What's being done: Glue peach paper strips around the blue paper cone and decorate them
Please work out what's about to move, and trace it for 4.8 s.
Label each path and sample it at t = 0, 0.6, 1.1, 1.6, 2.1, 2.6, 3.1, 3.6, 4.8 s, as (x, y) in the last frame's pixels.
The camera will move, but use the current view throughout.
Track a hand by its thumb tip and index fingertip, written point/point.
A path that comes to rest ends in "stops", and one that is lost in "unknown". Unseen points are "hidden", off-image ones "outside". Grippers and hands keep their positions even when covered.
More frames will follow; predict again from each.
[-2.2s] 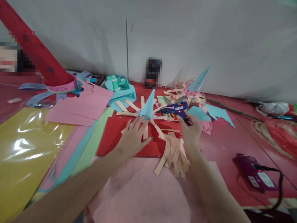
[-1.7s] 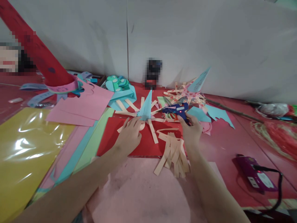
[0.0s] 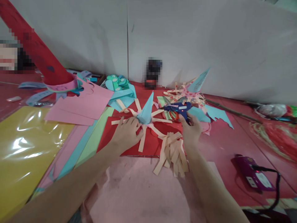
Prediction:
dark blue hot glue gun: (180, 109) (180, 108) (173, 112) (167, 115) (163, 117) stops
left hand: (139, 128)/(139, 128) (139, 125)/(141, 125) (145, 128)/(144, 125) (143, 130)/(143, 131) (142, 130)/(142, 131) (141, 131)/(143, 131) (144, 128)/(143, 126) (147, 125)/(155, 119) (142, 123)/(154, 119)
right hand: (181, 114)/(184, 112) (181, 115)/(183, 112) (176, 117)/(178, 113) (170, 120)/(171, 116) (167, 121)/(168, 117) (167, 121)/(168, 118) (168, 122)/(167, 118) (167, 122)/(165, 119) (169, 123)/(164, 118)

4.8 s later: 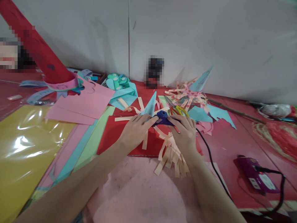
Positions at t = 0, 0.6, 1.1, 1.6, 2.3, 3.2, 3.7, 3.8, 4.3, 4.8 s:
dark blue hot glue gun: (163, 118) (162, 119) (176, 111) (179, 110) (166, 117) (167, 116) (170, 115) (171, 115) (168, 116) (164, 119)
left hand: (143, 123)/(156, 119) (144, 132)/(145, 124) (144, 131)/(144, 125) (144, 132)/(147, 125) (144, 132)/(144, 125) (145, 132)/(145, 125) (144, 133)/(146, 128) (144, 133)/(147, 127) stops
right hand: (170, 123)/(166, 118) (170, 122)/(168, 118) (179, 117)/(181, 113) (181, 116)/(184, 113) (170, 121)/(171, 118) (171, 120)/(173, 117) (173, 119)/(176, 116) (174, 118)/(176, 116) (171, 120)/(174, 118) (168, 121)/(170, 119)

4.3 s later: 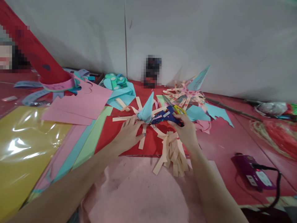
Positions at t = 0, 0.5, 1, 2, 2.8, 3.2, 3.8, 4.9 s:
dark blue hot glue gun: (166, 116) (162, 118) (161, 118) (175, 111) (166, 115) (164, 117) (174, 110) (181, 107)
left hand: (143, 133)/(145, 124) (143, 133)/(144, 125) (144, 132)/(144, 126) (141, 134)/(142, 122) (138, 133)/(140, 123) (139, 133)/(140, 123) (139, 120)/(140, 121) (150, 143)/(151, 130)
right hand: (169, 119)/(172, 117) (166, 121)/(168, 119) (165, 121)/(167, 119) (177, 116)/(178, 114) (170, 118)/(171, 116) (170, 121)/(169, 117) (177, 116)/(179, 113) (182, 113)/(184, 112)

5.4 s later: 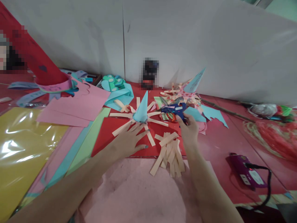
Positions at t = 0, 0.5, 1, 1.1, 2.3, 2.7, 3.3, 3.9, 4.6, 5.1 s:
dark blue hot glue gun: (177, 110) (177, 111) (176, 111) (176, 110) (178, 109) (179, 108) (183, 108) (170, 111) (163, 116) (166, 114)
left hand: (148, 145)/(149, 131) (147, 145)/(149, 131) (147, 143)/(149, 131) (147, 143)/(149, 131) (135, 98)/(136, 95) (145, 91)/(146, 90) (149, 87)/(151, 86) (136, 99)/(137, 93) (139, 131)/(139, 127) (140, 132)/(139, 128)
right hand: (177, 115)/(180, 113) (177, 115)/(179, 114) (177, 115)/(179, 114) (177, 115)/(179, 114) (180, 114)/(181, 113) (183, 113)/(182, 113) (185, 113)/(184, 113) (173, 117)/(175, 115) (160, 122)/(169, 118) (168, 119)/(172, 119)

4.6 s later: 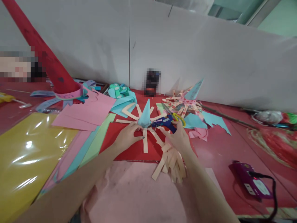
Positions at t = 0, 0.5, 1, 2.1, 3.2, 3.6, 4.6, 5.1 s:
dark blue hot glue gun: (165, 122) (168, 120) (168, 119) (160, 124) stops
left hand: (142, 136)/(142, 131) (143, 136)/(142, 133) (143, 136)/(143, 132) (142, 137)/(141, 138) (139, 129)/(147, 124) (141, 131)/(151, 125) stops
right hand: (162, 128)/(171, 124) (169, 125)/(174, 125) (170, 124)/(174, 125) (164, 128)/(164, 126) (163, 130)/(163, 127) stops

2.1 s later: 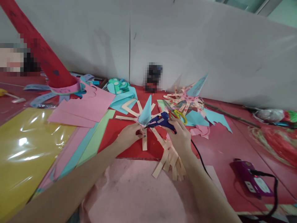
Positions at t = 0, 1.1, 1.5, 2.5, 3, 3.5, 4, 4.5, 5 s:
dark blue hot glue gun: (161, 121) (161, 122) (160, 123) (161, 123) (160, 123) (162, 122) (161, 122) (176, 115) (179, 114)
left hand: (142, 134)/(141, 135) (140, 126)/(148, 121) (141, 128)/(152, 122) (139, 127)/(155, 122) (139, 128)/(154, 122) (146, 135)/(144, 123) (146, 138)/(145, 124) (145, 135)/(145, 125) (147, 144)/(147, 131)
right hand: (165, 125)/(166, 124) (165, 127)/(165, 124) (165, 127)/(165, 125) (166, 128)/(164, 126) (165, 128)/(163, 125) (166, 127)/(166, 125) (165, 127)/(166, 125) (175, 122)/(180, 120) (179, 119)/(183, 119)

